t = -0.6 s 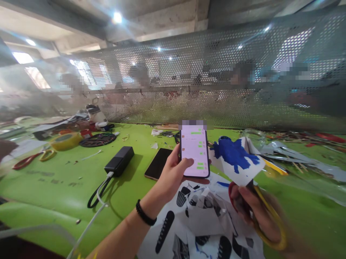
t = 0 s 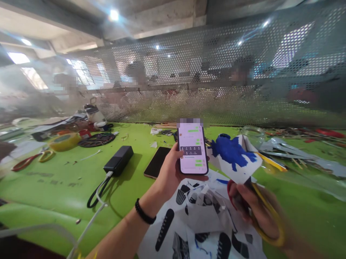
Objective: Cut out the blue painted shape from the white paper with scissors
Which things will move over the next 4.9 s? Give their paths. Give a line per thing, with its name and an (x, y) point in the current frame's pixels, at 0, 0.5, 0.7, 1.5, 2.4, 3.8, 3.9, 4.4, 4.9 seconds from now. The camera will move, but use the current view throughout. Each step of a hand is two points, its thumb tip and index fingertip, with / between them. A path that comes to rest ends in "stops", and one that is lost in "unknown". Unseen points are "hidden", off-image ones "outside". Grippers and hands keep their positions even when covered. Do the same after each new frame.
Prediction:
left hand: (188, 151)/(193, 141) (187, 151)/(191, 141) (188, 155)/(186, 138) (192, 157)/(187, 139) (190, 157)/(188, 140) (209, 164)/(187, 141) (209, 163)/(186, 140) (196, 158)/(186, 137) (189, 152)/(189, 138)
right hand: (231, 182)/(232, 200) (231, 182)/(232, 201) (231, 182)/(232, 201) (231, 182)/(232, 203) (228, 184)/(232, 204) (228, 184)/(234, 207) (229, 184)/(235, 207) unknown

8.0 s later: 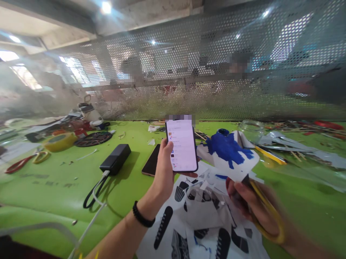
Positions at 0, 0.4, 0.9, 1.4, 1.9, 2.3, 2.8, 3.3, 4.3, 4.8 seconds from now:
black smartphone: (182, 145) (173, 142) (174, 142) (179, 144) (178, 144) (181, 145) (180, 142) (182, 141) (179, 140) (180, 145)
left hand: (177, 139)/(178, 137) (161, 132)/(175, 133) (163, 134)/(178, 134) (167, 136)/(182, 135) (164, 136)/(181, 134) (170, 138)/(185, 138) (200, 158)/(179, 137) (180, 145)/(177, 134) (201, 157)/(175, 132) (181, 142)/(175, 138)

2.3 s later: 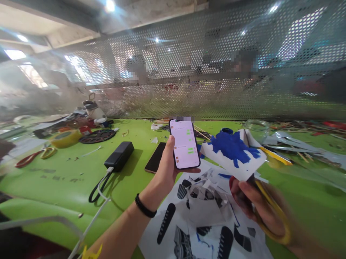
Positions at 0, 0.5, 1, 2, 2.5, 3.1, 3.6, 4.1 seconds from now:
black smartphone: (184, 143) (183, 140) (186, 139) (183, 138) (183, 143) (175, 142) (164, 137) (179, 139)
left hand: (173, 136)/(188, 137) (204, 156)/(182, 135) (183, 142)/(181, 132) (205, 155)/(179, 130) (184, 140)/(179, 137) (170, 131)/(174, 134) (161, 132)/(165, 131) (174, 142)/(175, 130)

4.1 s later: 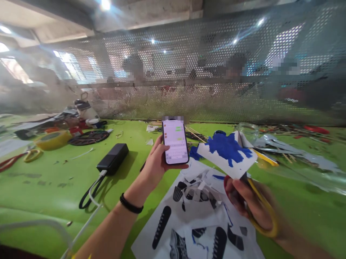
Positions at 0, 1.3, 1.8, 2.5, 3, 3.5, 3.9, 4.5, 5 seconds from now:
black smartphone: (175, 142) (162, 141) (164, 148) (169, 150) (163, 149) (137, 149) (139, 155) (139, 158) (139, 158)
yellow-handled scissors: (252, 195) (256, 199) (256, 200) (255, 199) (255, 199) (252, 199) (250, 196) (247, 198) (254, 202)
white paper with blue painted shape: (228, 151) (228, 153) (228, 153) (228, 154) (228, 154) (225, 154) (223, 153) (220, 156) (220, 159)
left hand: (171, 144)/(172, 133) (155, 136)/(164, 131) (159, 140)/(167, 135) (160, 137)/(171, 135) (151, 133)/(168, 135) (143, 135)/(142, 137) (141, 145)/(136, 142) (202, 148)/(195, 147) (220, 163)/(210, 163)
right hand: (230, 179)/(229, 195) (232, 182)/(230, 199) (231, 182)/(230, 199) (230, 180)/(231, 200) (230, 181)/(231, 200) (228, 183)/(230, 201) (226, 181)/(228, 198) (222, 181)/(223, 199) (226, 183)/(227, 204)

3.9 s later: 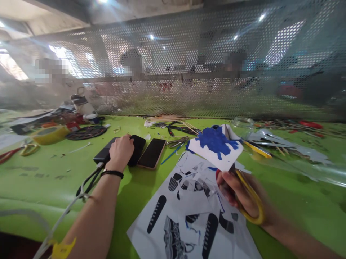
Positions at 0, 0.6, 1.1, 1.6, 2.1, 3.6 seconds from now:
white paper with blue painted shape: (216, 145) (213, 147) (213, 150) (211, 148) (209, 150) (198, 148)
left hand: (138, 140)/(133, 137) (195, 140)/(190, 140) (212, 153)/(203, 154) (204, 151)/(199, 154) (201, 150)/(192, 152) (189, 142)/(183, 148)
right hand: (218, 171)/(220, 187) (215, 171)/(216, 188) (217, 172)/(219, 193) (217, 171)/(220, 190) (215, 172)/(220, 191) (211, 175)/(217, 193)

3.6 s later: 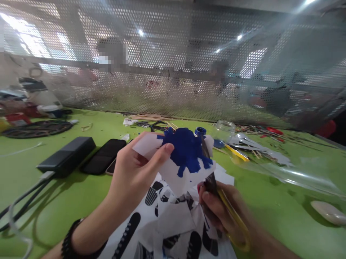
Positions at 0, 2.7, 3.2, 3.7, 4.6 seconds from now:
yellow-handled scissors: (221, 194) (214, 200) (214, 202) (214, 195) (230, 198)
white paper with blue painted shape: (181, 155) (163, 155) (161, 157) (170, 156) (195, 159)
left hand: (171, 147)/(163, 154) (157, 140)/(134, 164) (157, 143)/(132, 163) (168, 146)/(150, 162) (157, 133)/(175, 129)
right hand: (195, 187)/(201, 205) (191, 208)/(204, 219) (192, 207)/(206, 220) (200, 200)/(201, 208) (211, 203)/(203, 216)

